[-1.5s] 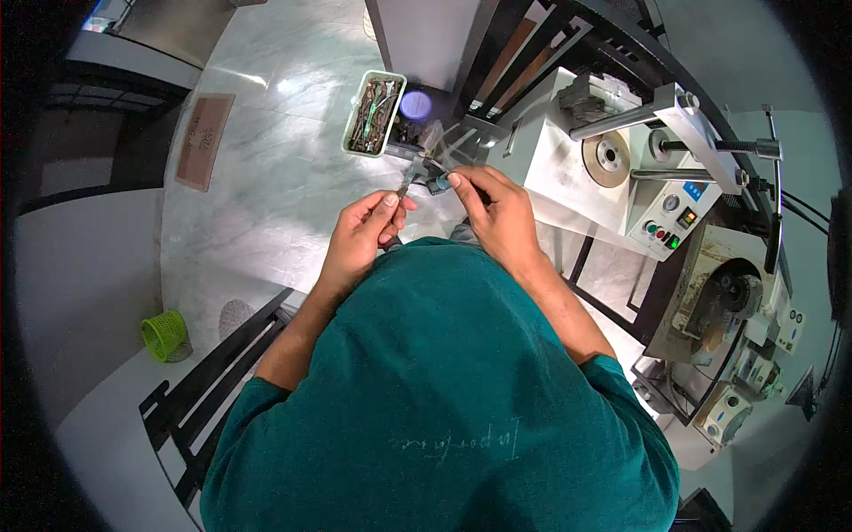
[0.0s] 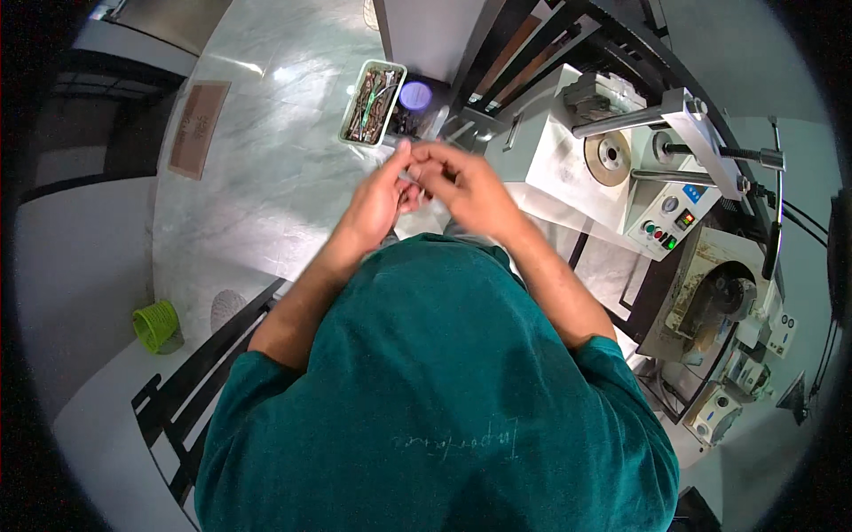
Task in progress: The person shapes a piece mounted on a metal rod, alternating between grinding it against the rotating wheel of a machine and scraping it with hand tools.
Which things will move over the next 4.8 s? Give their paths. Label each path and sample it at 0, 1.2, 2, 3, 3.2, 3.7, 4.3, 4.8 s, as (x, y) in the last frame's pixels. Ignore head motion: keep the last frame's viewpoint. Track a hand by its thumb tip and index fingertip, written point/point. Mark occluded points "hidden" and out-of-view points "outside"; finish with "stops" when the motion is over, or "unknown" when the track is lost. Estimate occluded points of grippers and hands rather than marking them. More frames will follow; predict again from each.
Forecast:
double-ended wax knife with brown wooden handle: (406, 177) (619, 188) hidden (625, 178) (608, 157) (638, 179) (639, 172) (632, 172)
thin-bladed scraping knife with dark handle: hidden (357, 138) (316, 235) (322, 182) (305, 207) (312, 246) (321, 231) (317, 239)
left hand: (399, 145)/(439, 155) (375, 136)/(390, 137) (327, 244)/(326, 249) (333, 188)/(334, 195) (317, 214)/(321, 216) (325, 254)/(323, 251) (334, 234)/(336, 239) (330, 244)/(333, 247)
right hand: (420, 170)/(406, 165) (637, 197)/(629, 194) (611, 169)/(614, 173) (625, 172)/(624, 170) (614, 158)/(613, 159) (657, 189)/(643, 179) (614, 157)/(615, 147) (603, 162)/(605, 155)

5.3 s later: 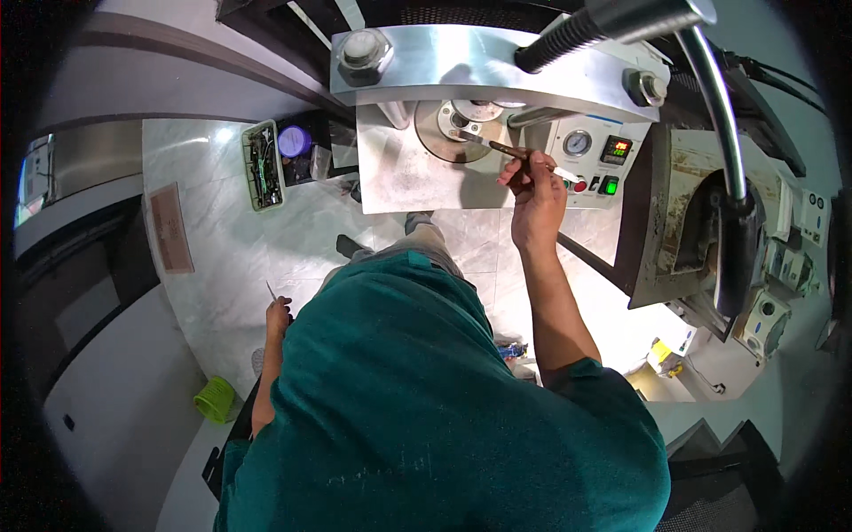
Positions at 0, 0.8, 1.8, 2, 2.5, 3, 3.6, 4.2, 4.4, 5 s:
double-ended wax knife with brown wooden handle: (516, 153) (508, 117) (523, 143) (497, 140) hidden hidden (498, 142) (280, 224) (228, 246) (237, 278)
thin-bladed scraping knife with dark handle: (273, 297) (280, 320) (265, 290) (266, 287) (275, 302) (271, 293) (273, 293) (252, 276) (236, 263) (258, 227)
left hand: (284, 298)/(291, 299) (292, 317)/(296, 313) (276, 291)/(282, 293) (277, 287)/(282, 288) (285, 302)/(291, 303) (281, 292)/(287, 293) (283, 289)/(283, 288) (271, 235)/(303, 194) (210, 241)/(244, 230) (235, 271)/(254, 282)
right hand: (542, 154)/(522, 155) (467, 131)/(464, 123) (534, 139)/(523, 139) (482, 142)/(486, 130) (481, 134)/(479, 118) (481, 132)/(477, 114) (498, 127)/(499, 128) (298, 237)/(291, 218) (278, 256)/(275, 216) (261, 238)/(261, 226)

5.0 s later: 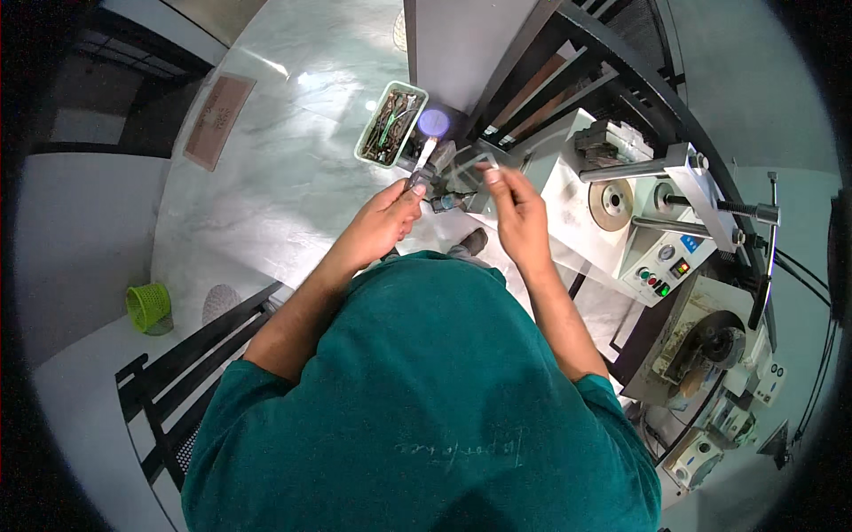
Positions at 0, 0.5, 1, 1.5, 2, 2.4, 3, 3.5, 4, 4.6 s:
double-ended wax knife with brown wooden handle: (409, 190) (421, 210) (420, 218) (412, 220) (411, 226) (412, 223) (413, 224) (414, 223) (416, 224) (407, 221)
thin-bladed scraping knife with dark handle: (490, 166) (471, 198) (502, 191) (468, 203) (479, 200) (471, 202) (467, 206) (468, 206) (470, 210) (483, 216)
left hand: (419, 183)/(421, 207) (427, 204)/(424, 228) (423, 210)/(419, 236) (413, 208)/(413, 230) (409, 206)/(408, 236) (410, 207)/(408, 241) (410, 203)/(407, 238) (413, 208)/(403, 243) (413, 208)/(404, 244) (416, 209)/(405, 218)
right hand: (493, 176)/(484, 167) (473, 206)/(473, 196) (499, 195)/(500, 190) (470, 213)/(469, 202) (485, 205)/(484, 200) (472, 210)/(471, 202) (471, 214)/(471, 202) (471, 211)/(470, 204) (475, 215)/(473, 209) (488, 225)/(488, 216)

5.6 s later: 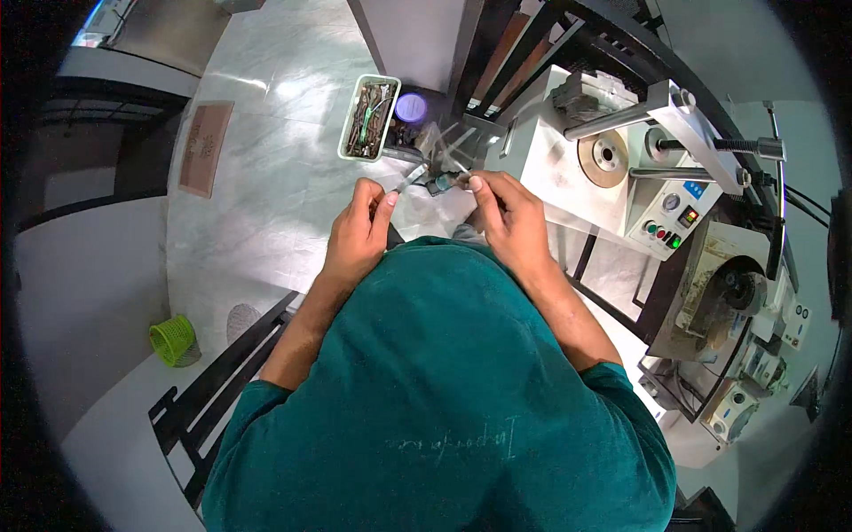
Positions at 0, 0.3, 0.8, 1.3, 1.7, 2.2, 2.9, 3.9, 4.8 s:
thin-bladed scraping knife with dark handle: (473, 177) (454, 186) (466, 195) (455, 187) (457, 182) (446, 184) (461, 180) (480, 171) (487, 159)
right hand: (471, 187)/(470, 183) (456, 194)/(458, 186) (464, 200)/(466, 193) (454, 196)/(457, 187) (456, 189)/(461, 182) (446, 193)/(449, 188) (469, 186)/(469, 180) (486, 173)/(490, 171) (487, 166)/(493, 163)

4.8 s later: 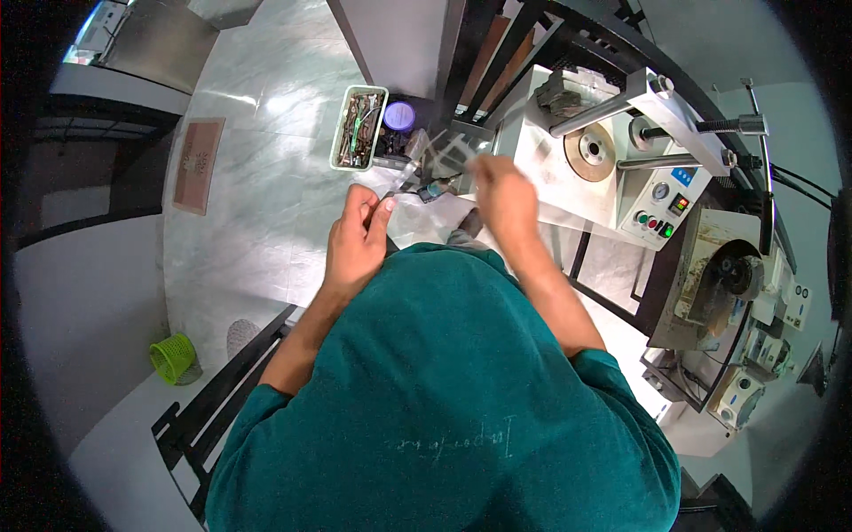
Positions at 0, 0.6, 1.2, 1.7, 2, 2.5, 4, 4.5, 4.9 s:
thin-bladed scraping knife with dark handle: (475, 160) (440, 182) (446, 177) (431, 178) (448, 168) (438, 181) (463, 188) (451, 188) (452, 182)
left hand: (388, 204)/(374, 207) (384, 199)/(378, 213) (379, 194)/(389, 220) (383, 192)/(390, 216) (385, 196)/(391, 221) (383, 198)/(391, 225) (380, 210)/(379, 208) stops
right hand: (476, 166)/(482, 163) (441, 186)/(443, 183) (446, 180)/(450, 179) (430, 188)/(435, 183) (446, 177)/(450, 173) (441, 187)/(442, 185) (458, 196)/(459, 190) (453, 198)/(458, 186) (459, 188)/(463, 183)

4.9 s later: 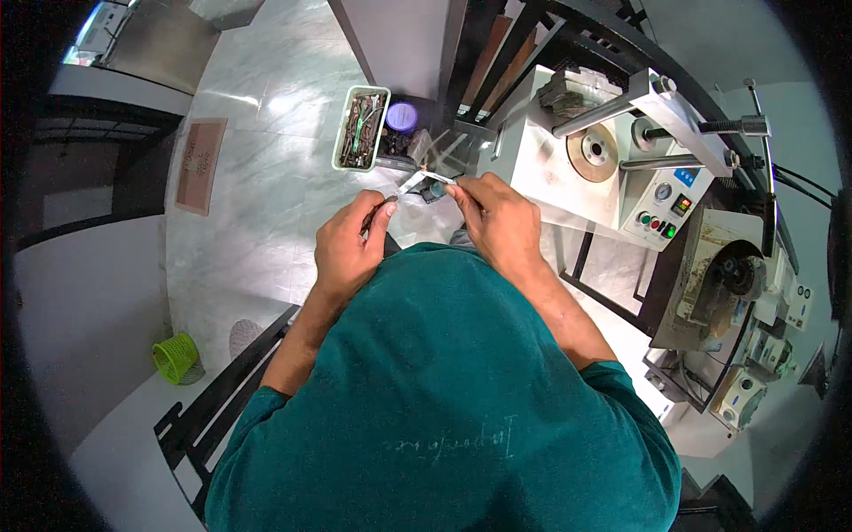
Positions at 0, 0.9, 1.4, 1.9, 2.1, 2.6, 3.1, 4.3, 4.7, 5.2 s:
double-ended wax knife with brown wooden handle: (383, 207) (385, 211) (385, 213) (386, 215) (386, 213) (351, 224) (369, 219) (360, 213) (370, 211) (370, 208)
thin-bladed scraping knife with dark handle: (454, 184) (448, 188) (475, 166) (451, 172) (457, 161) (441, 156) (426, 191) (445, 197) (448, 198) (453, 186)
left hand: (389, 208)/(380, 206) (396, 210)/(385, 214) (395, 214)/(385, 218) (396, 215)/(385, 216) (395, 216)/(384, 214) (365, 221)/(355, 219) (377, 217)/(385, 220) (373, 214)/(367, 201) (376, 215)/(373, 199) (378, 211)/(374, 197)
right hand: (461, 190)/(466, 184) (449, 195)/(454, 188) (460, 178)/(459, 177) (435, 185)/(438, 180) (450, 164)/(448, 164) (426, 176)/(431, 180) (424, 201)/(428, 193) (444, 201)/(444, 204) (451, 205)/(455, 198) (452, 194)/(458, 190)

